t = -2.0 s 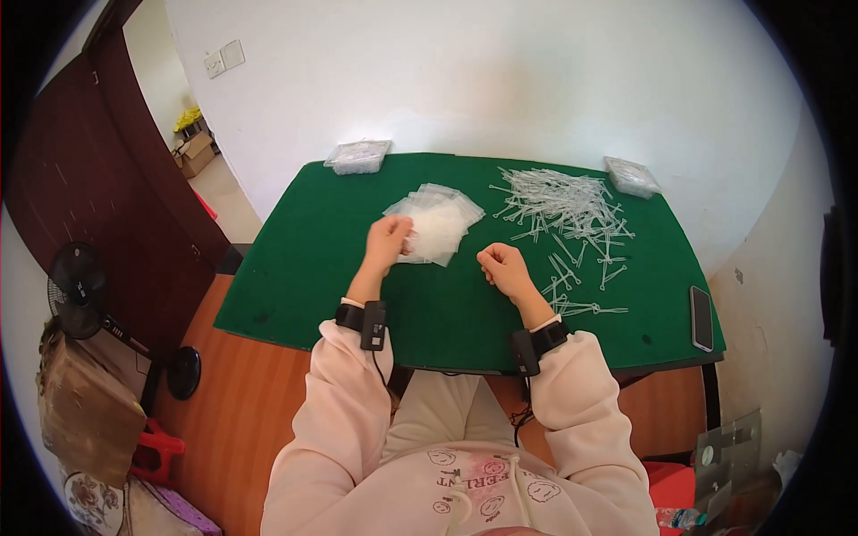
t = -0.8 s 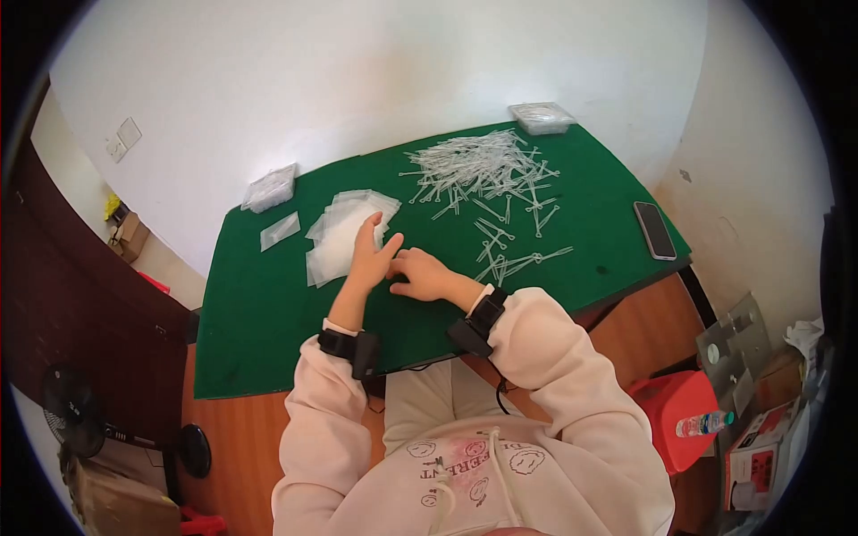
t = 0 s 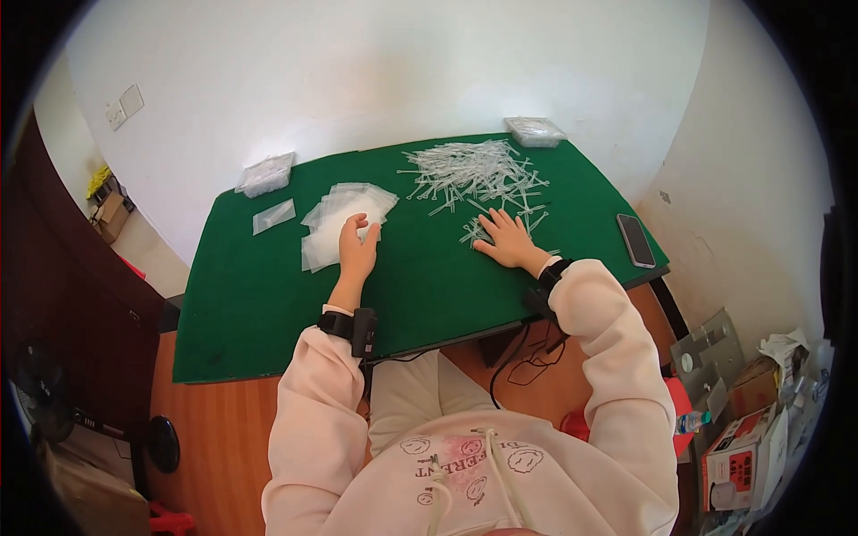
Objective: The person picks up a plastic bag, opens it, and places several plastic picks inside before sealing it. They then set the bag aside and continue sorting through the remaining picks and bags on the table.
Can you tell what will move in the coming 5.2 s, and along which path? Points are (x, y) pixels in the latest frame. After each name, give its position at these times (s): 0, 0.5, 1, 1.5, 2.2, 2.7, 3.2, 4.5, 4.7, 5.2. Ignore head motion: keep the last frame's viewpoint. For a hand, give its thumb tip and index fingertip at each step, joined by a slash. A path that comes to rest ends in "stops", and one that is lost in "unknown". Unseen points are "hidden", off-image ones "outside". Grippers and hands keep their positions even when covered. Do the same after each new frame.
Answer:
bunch of clear plastic picks: (483, 233) (459, 246) (434, 259) (436, 259) stops
left hand: (374, 226)/(364, 216) (377, 226)/(373, 219) (385, 229)/(383, 228) (385, 231)/(385, 232) (410, 239)/(404, 233) (429, 237)/(424, 235) (423, 231)/(411, 238) (423, 231)/(428, 227) (419, 227)/(424, 220) (414, 221)/(422, 212)

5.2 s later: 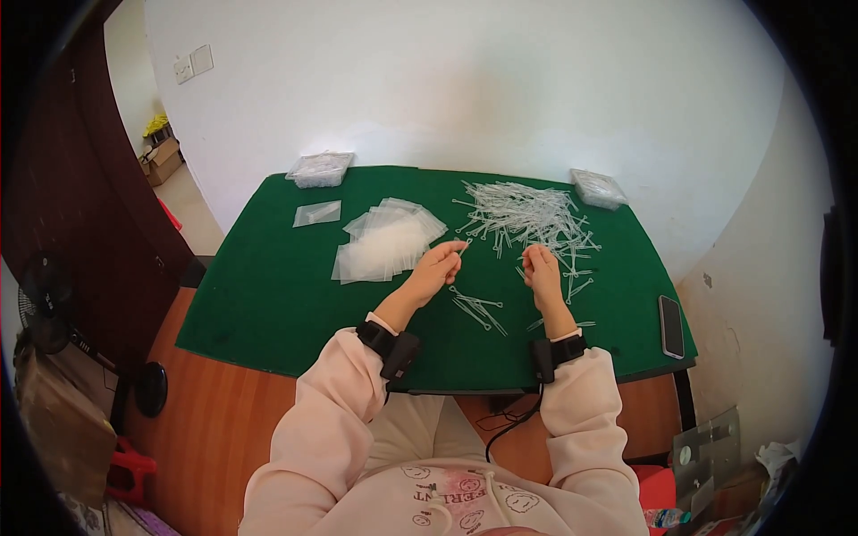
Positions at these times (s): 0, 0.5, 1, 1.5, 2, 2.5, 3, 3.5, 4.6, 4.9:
bunch of clear plastic picks: (476, 308) (476, 308) (483, 309) (482, 310) (481, 303) (464, 266) (461, 265) (446, 254) (447, 262) (447, 263)
left hand: (458, 258)/(468, 250) (452, 252)/(456, 258) (474, 302)/(472, 296) (468, 306)/(468, 303) (469, 296)/(470, 292) (464, 269)/(470, 270) (464, 264)/(472, 261) (452, 251)/(457, 255) (458, 253)/(460, 256) (460, 262)/(457, 265)
right hand: (529, 250)/(522, 256) (514, 254)/(507, 261) (527, 280)/(533, 277) (518, 266)/(518, 262) (512, 258)/(509, 252) (526, 249)/(522, 250) (528, 248)/(525, 256) (510, 258)/(510, 263) (505, 264)/(506, 266) (511, 258)/(511, 262)

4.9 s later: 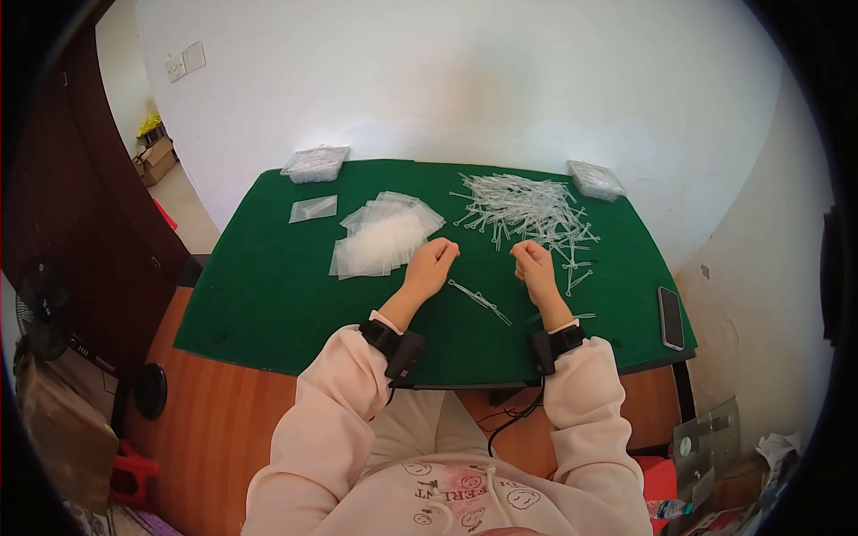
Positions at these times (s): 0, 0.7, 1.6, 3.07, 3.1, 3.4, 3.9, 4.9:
bunch of clear plastic picks: (446, 256) (469, 285) (469, 274) (457, 253) (458, 253) (462, 254) (461, 258) (498, 304)
left hand: (459, 254)/(455, 258) (460, 290)/(458, 285) (466, 269)/(465, 262) (463, 252)/(461, 259) (463, 252)/(461, 259) (468, 254)/(472, 262) (464, 256)/(471, 257) (492, 302)/(494, 294)
right hand: (510, 250)/(510, 254) (484, 296)/(491, 292) (498, 264)/(495, 257) (507, 251)/(495, 258) (506, 252)/(495, 259) (513, 247)/(503, 253) (504, 257)/(496, 251) (519, 290)/(519, 286)

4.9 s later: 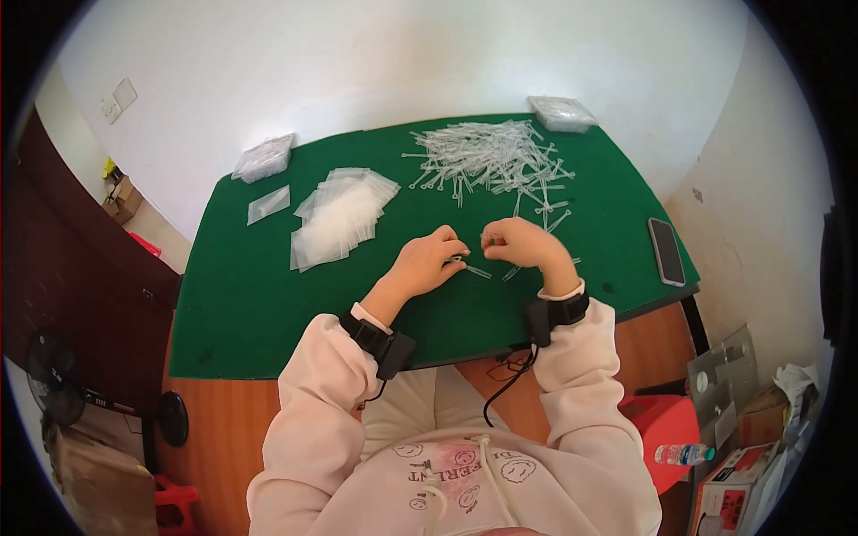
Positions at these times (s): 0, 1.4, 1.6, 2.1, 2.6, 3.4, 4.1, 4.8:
bunch of clear plastic picks: (468, 265) (406, 234) (393, 230) (415, 221) (416, 249) (417, 233) (417, 227) (416, 225)
small clear zip bag: hidden hidden hidden hidden (355, 217) (357, 224) (401, 241) (403, 237)
left hand: (461, 264)/(461, 255) (403, 218)/(407, 226) (393, 207)/(399, 214) (412, 226)/(416, 211) (356, 221)/(345, 195) (368, 245)/(347, 197) (406, 248)/(404, 203) (404, 235)/(399, 209)
right hand: (489, 246)/(489, 241) (419, 226)/(424, 225) (420, 211)/(424, 219) (411, 215)/(404, 216) (401, 224)/(400, 215) (400, 227)/(407, 234) (402, 223)/(409, 225) (402, 225)/(408, 221)

